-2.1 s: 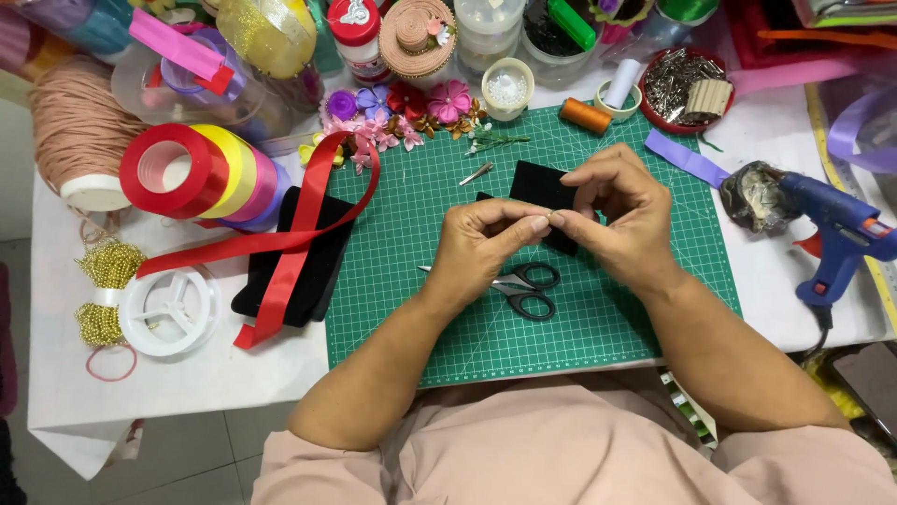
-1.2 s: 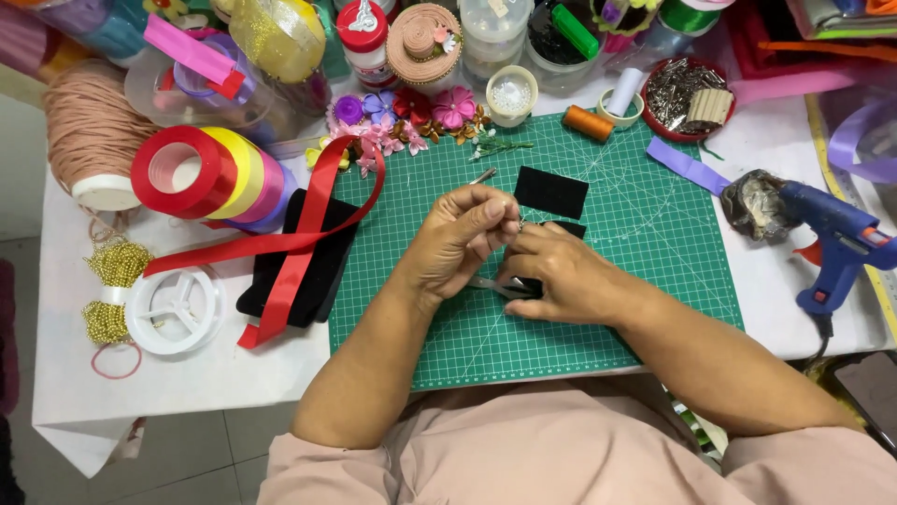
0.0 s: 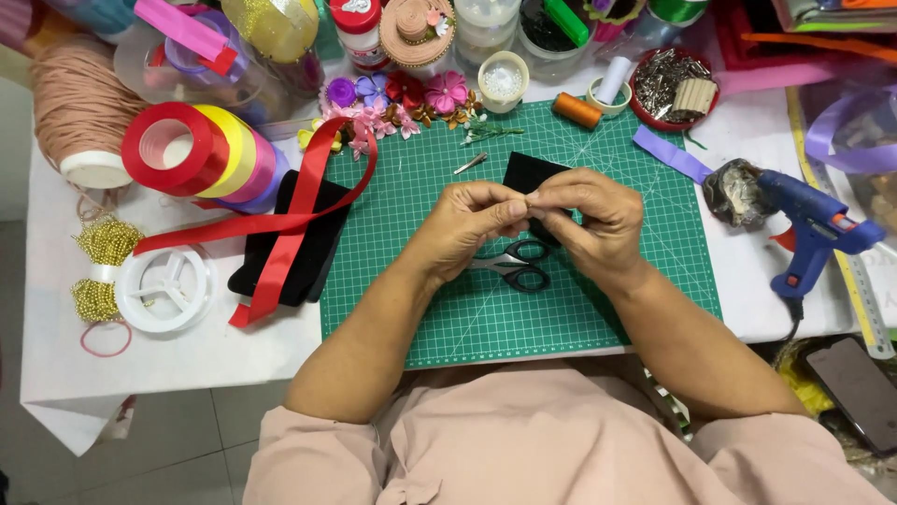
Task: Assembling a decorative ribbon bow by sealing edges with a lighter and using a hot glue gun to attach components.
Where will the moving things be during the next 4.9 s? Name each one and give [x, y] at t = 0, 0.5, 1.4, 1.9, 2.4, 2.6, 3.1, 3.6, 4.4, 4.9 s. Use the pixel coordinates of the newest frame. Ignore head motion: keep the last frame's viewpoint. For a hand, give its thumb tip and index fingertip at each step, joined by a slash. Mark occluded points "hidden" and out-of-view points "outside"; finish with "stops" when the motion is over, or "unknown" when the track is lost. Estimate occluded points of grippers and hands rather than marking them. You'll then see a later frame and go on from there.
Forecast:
blue hot glue gun: [816, 222] [816, 222] [811, 223] [835, 203] [872, 223] [888, 172] [847, 179] [806, 157] [645, 202] [630, 205]
glue-crusted round dish: [736, 194] [736, 194] [736, 194] [736, 194] [736, 194] [736, 194] [744, 188] [702, 165] [624, 131] [624, 131]
tiny rhinestone bead: [527, 203] [526, 198] hidden hidden hidden hidden hidden hidden hidden [526, 156]
left hand: [528, 205]/[531, 200] [526, 202]/[531, 198] [504, 178]/[508, 178] [558, 171]/[563, 171] [535, 142]/[540, 145] [519, 138]/[524, 137] [738, 215]/[738, 213] [711, 209]/[709, 205] [528, 148]/[529, 147] [522, 157]/[524, 156]
right hand: [530, 206]/[530, 198] [530, 201]/[530, 194] [782, 245]/[801, 241] [812, 222]/[810, 220] [853, 243]/[876, 246] [863, 197]/[862, 191] [789, 197]/[811, 187] [743, 176]/[775, 148] [619, 224]/[606, 224] [612, 229]/[607, 220]

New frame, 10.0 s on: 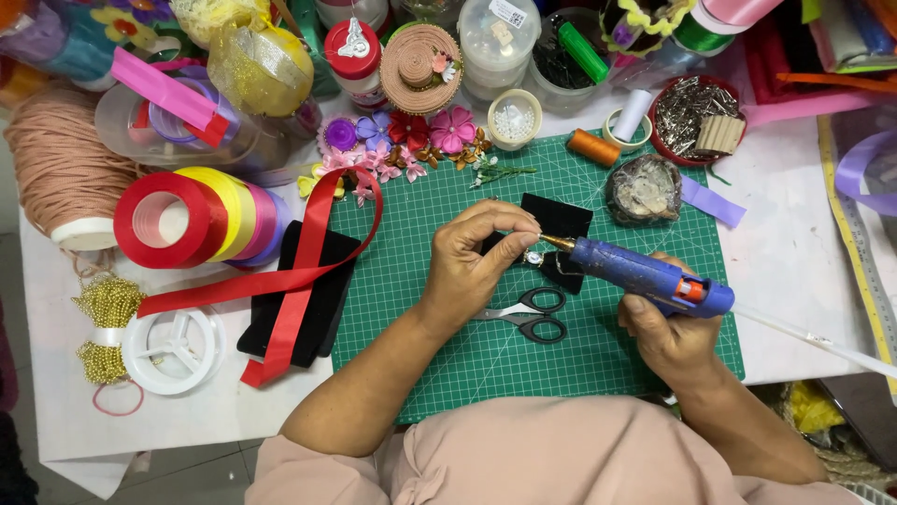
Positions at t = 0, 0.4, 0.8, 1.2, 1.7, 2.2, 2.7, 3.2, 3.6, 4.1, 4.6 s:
blue hot glue gun: [652, 278] [651, 277] [652, 274] [667, 240] [649, 238] [655, 250] [650, 264] stops
tiny rhinestone bead: [540, 234] [540, 235] [536, 231] [529, 216] [523, 211] [528, 214] [542, 224] stops
left hand: [536, 234]/[539, 232] [536, 234]/[539, 231] [531, 229]/[535, 227] [523, 220]/[526, 217] [518, 211]/[520, 210] [526, 216]/[526, 212] [541, 226]/[542, 224] stops
right hand: [628, 292]/[623, 291] [627, 292]/[622, 293] [630, 290]/[627, 289] [665, 260]/[635, 258] [633, 282]/[612, 267] [644, 277]/[621, 262] [630, 285]/[613, 296] [630, 285]/[617, 302] [628, 288]/[617, 305] [628, 287]/[617, 314] [628, 288]/[618, 313]

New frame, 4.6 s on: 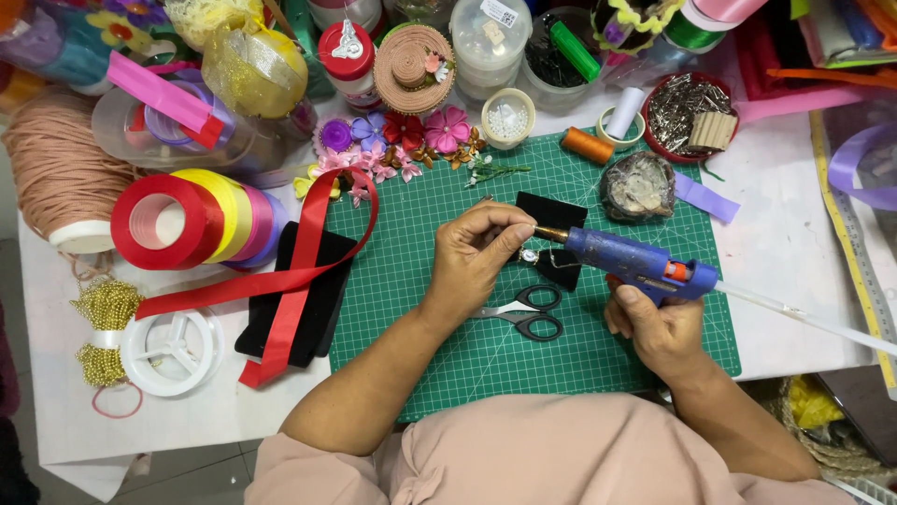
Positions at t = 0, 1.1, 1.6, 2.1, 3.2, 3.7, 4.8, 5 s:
blue hot glue gun: [642, 262] [780, 222] [782, 223] [788, 225] [787, 225] [769, 226] [704, 206] [698, 199]
left hand: [536, 227]/[537, 225] [542, 229]/[546, 226] [649, 202]/[646, 194] [670, 179]/[657, 175] [670, 180]/[660, 172] [615, 142]/[609, 136] [605, 218]/[603, 209] [607, 220]/[605, 211]
right hand: [621, 285]/[611, 310] [755, 237]/[740, 240] [757, 236]/[739, 234] [764, 240]/[744, 238] [765, 242]/[744, 240] [749, 242]/[729, 239] [693, 232]/[698, 238] [690, 226]/[697, 238]

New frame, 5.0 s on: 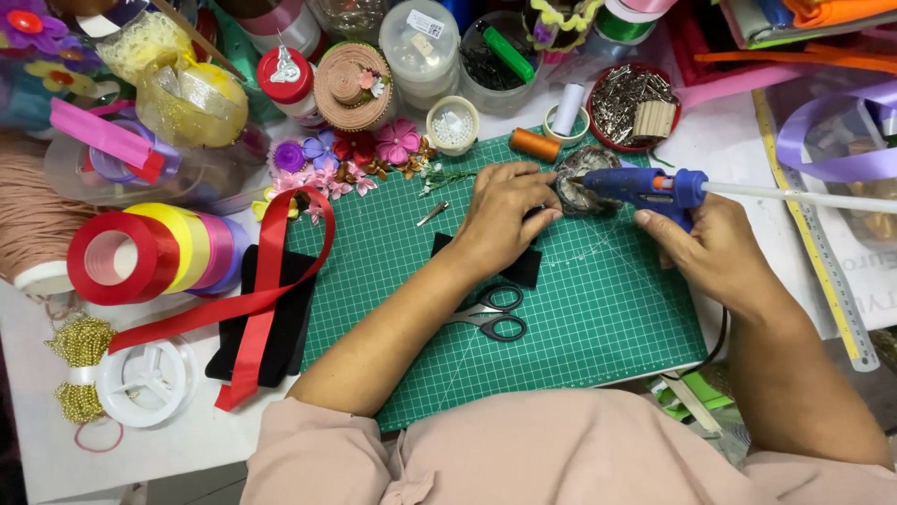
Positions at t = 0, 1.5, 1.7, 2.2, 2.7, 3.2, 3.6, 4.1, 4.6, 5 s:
blue hot glue gun: [646, 189] [699, 210] [699, 218] [693, 220] [692, 220] [690, 219] [694, 222] stops
left hand: [560, 218]/[559, 208] [571, 180]/[574, 178] [572, 181]/[576, 178] [575, 184]/[577, 184] stops
right hand: [641, 217]/[650, 227] [687, 233]/[673, 227] [683, 240]/[671, 239] [677, 241]/[667, 242] [678, 241]/[667, 243] [674, 241]/[665, 241] [677, 243]/[667, 244] [679, 243]/[673, 246] stops

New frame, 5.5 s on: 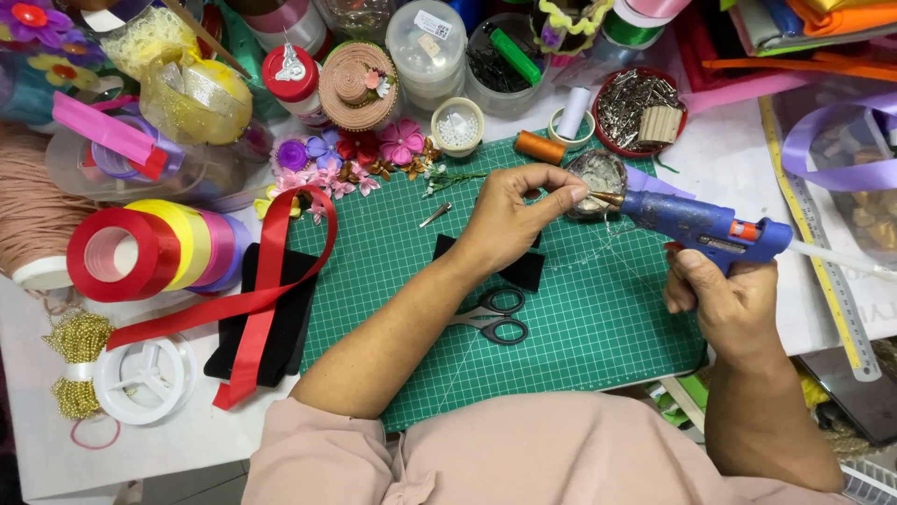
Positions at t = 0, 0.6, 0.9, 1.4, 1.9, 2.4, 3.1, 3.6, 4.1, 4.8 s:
blue hot glue gun: [705, 229] [686, 208] [666, 197] [673, 193] [654, 201] [654, 211] stops
black velvet bow with jewel: [514, 269] [514, 269] [514, 269] [514, 269] [514, 269] [514, 269] [486, 293] [498, 315] [507, 317] [507, 311]
tiny rhinestone bead: [589, 191] [569, 163] [534, 154] [494, 213] [487, 216] [491, 219] [502, 234] [508, 247] hidden hidden
left hand: [584, 190]/[589, 189] [563, 165]/[567, 163] [527, 159]/[532, 156] [489, 216]/[493, 215] [481, 221]/[486, 217] [489, 217]/[491, 212] [495, 235]/[496, 231] [502, 249]/[504, 243] stops
right hand: [685, 249]/[679, 256] [673, 229]/[666, 232] [650, 219]/[648, 214] [662, 236]/[665, 231] [654, 229]/[674, 228] [537, 287]/[540, 250] [537, 251]/[543, 231] [528, 268]/[531, 243] stops

